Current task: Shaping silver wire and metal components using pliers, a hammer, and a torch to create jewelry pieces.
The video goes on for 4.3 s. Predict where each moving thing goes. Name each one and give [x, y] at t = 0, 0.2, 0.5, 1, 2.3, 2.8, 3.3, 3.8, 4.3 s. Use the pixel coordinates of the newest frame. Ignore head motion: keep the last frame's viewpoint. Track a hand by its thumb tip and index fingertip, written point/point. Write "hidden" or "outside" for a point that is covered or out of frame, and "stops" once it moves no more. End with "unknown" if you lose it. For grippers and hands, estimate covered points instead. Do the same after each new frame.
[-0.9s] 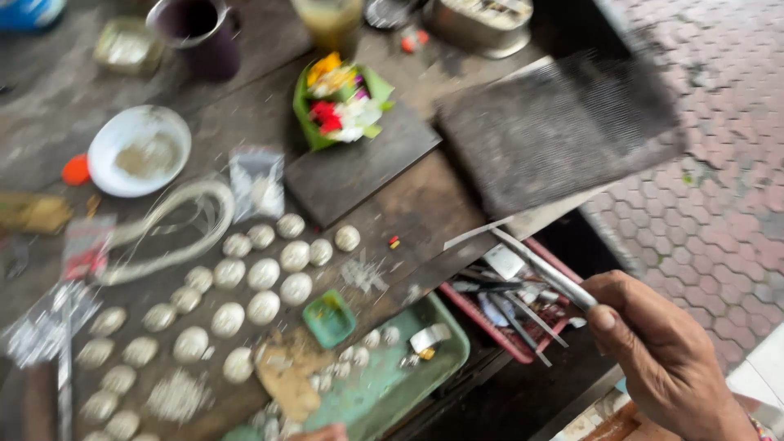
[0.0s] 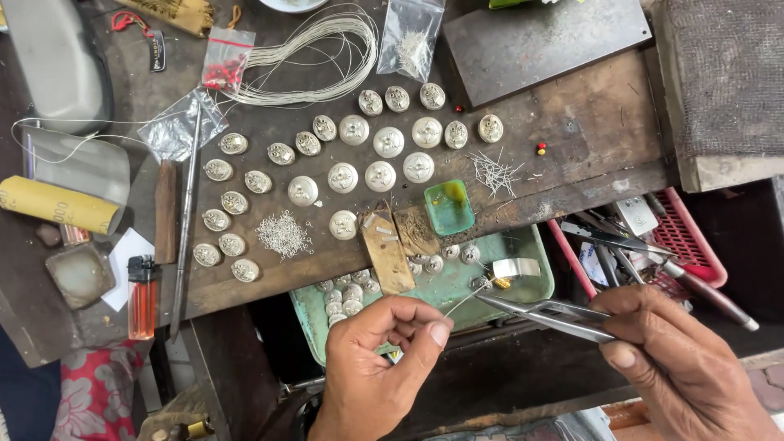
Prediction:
silver metal snips: [554, 318] [553, 317] [590, 277] [621, 156] [615, 148] stops
short piece of silver wire: [464, 300] [461, 301] [457, 303] [474, 309] [458, 345] [452, 345] [435, 329] [460, 350] hidden
small dark-handled pliers: [616, 261] [616, 261] [616, 261] [616, 261] [616, 261] [616, 261] [616, 261] [616, 261] [635, 270]
left hand: [441, 325]/[445, 329] [436, 323]/[442, 331] [428, 327]/[435, 338] [440, 330]/[447, 341] [442, 345]/[446, 356] [437, 346]/[449, 341] [434, 337]/[440, 332] [444, 331]/[444, 330] [439, 327]/[444, 330]
right hand: [612, 346]/[590, 347] [608, 344]/[577, 342] [649, 323]/[627, 322] [622, 206]/[637, 200] [474, 348]/[474, 347] [468, 347]/[472, 362] [450, 346]/[456, 352] [493, 362]/[488, 351] [627, 286]/[641, 283]

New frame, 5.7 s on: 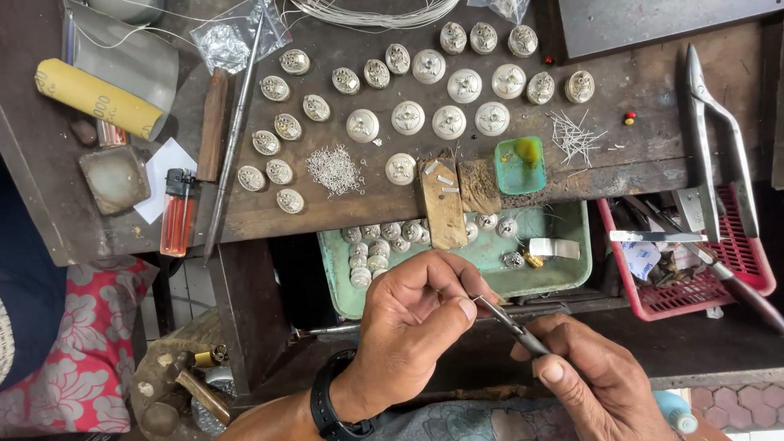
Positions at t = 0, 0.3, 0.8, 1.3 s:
short piece of silver wire: [474, 298] [475, 296] [518, 303] hidden
small dark-handled pliers: [524, 336] [524, 334] [553, 334] [675, 327]
left hand: [473, 304]/[457, 315] [473, 304]/[459, 312] [506, 313]/[497, 321] [607, 350]/[597, 347]
right hand: [546, 363]/[518, 362] [544, 361]/[543, 377] [578, 360]/[588, 372] [700, 354]/[707, 376]

